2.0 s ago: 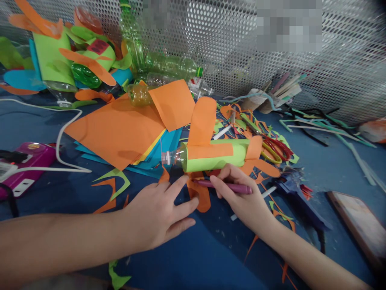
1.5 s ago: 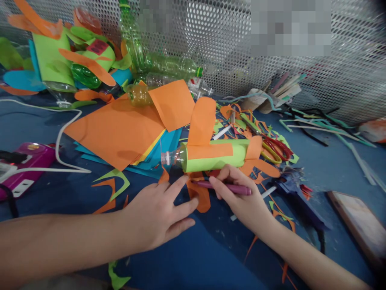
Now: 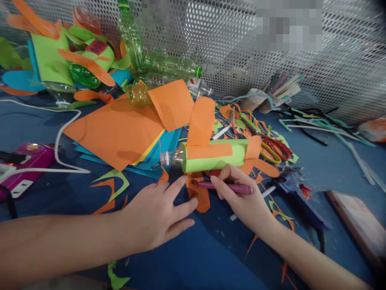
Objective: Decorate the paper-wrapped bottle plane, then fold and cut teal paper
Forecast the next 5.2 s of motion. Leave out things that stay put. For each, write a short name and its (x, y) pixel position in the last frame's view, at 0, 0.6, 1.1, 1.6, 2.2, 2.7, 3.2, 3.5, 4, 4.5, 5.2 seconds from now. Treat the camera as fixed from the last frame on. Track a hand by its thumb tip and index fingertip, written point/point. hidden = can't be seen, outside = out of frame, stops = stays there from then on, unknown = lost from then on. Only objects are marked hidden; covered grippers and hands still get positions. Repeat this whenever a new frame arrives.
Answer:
right hand: (213, 177)/(226, 190) (213, 175)/(226, 189) (221, 175)/(231, 184) (222, 174)/(231, 186) (221, 173)/(231, 186) (221, 174)/(233, 185) (222, 173)/(233, 185) (222, 173)/(232, 184) (222, 173)/(233, 185) (216, 176)/(227, 186) (217, 176)/(228, 187)

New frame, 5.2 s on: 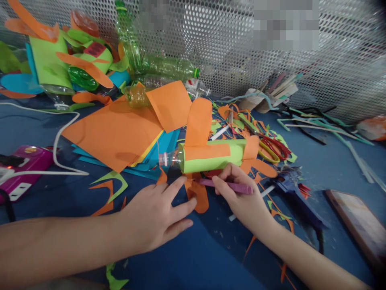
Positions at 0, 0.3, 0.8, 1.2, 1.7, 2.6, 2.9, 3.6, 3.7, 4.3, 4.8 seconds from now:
purple marker pen: (225, 186) (225, 185) (227, 185) (228, 185) (229, 185) (227, 186) (227, 185) (226, 186) (226, 186) (235, 185) (227, 190)
right hand: (215, 176)/(226, 187) (215, 175)/(225, 186) (217, 174)/(227, 186) (219, 174)/(229, 186) (219, 175)/(230, 185) (217, 174)/(229, 186) (218, 175)/(230, 187) (214, 176)/(226, 188) (215, 176)/(227, 188) (227, 168)/(225, 181) (214, 178)/(224, 189)

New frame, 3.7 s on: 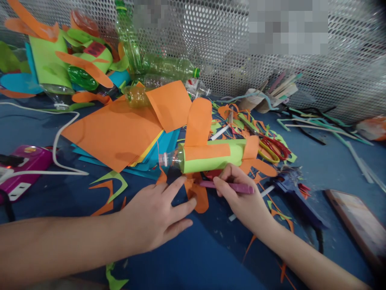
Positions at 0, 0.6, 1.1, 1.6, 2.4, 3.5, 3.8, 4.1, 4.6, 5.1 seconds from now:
purple marker pen: (226, 186) (235, 185) (227, 190) (226, 191) (228, 190) (229, 190) (229, 190) (230, 193) (226, 192) (225, 192)
right hand: (215, 176)/(227, 188) (227, 168)/(225, 181) (214, 178)/(224, 189) (213, 180)/(224, 190) (216, 179)/(226, 190) (216, 179)/(226, 190) (217, 177)/(225, 188) (214, 182)/(221, 187) (211, 181)/(221, 191) (211, 182)/(222, 192)

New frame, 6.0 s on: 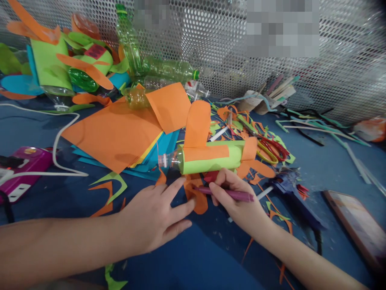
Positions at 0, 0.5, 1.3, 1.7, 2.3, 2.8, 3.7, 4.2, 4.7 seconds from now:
purple marker pen: (224, 193) (224, 194) (225, 193) (226, 193) (225, 194) (224, 194) (230, 189) (230, 188) (228, 186)
right hand: (210, 182)/(220, 193) (209, 182)/(220, 193) (211, 182)/(221, 192) (211, 182)/(222, 192) (211, 182)/(221, 193) (210, 183)/(219, 193) (214, 177)/(226, 189) (215, 177)/(227, 189) (218, 175)/(227, 186)

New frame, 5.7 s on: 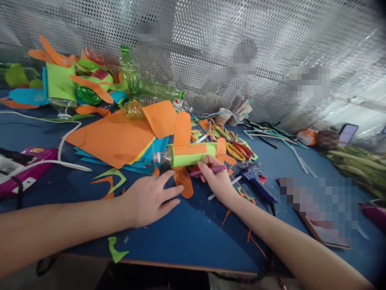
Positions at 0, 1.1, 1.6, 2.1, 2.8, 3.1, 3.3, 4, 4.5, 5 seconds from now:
left hand: (177, 199)/(183, 188) (174, 202)/(182, 188) (176, 201)/(184, 186) (182, 211)/(183, 189) (179, 203)/(183, 189) (179, 203)/(184, 190) (179, 202)/(184, 190) stops

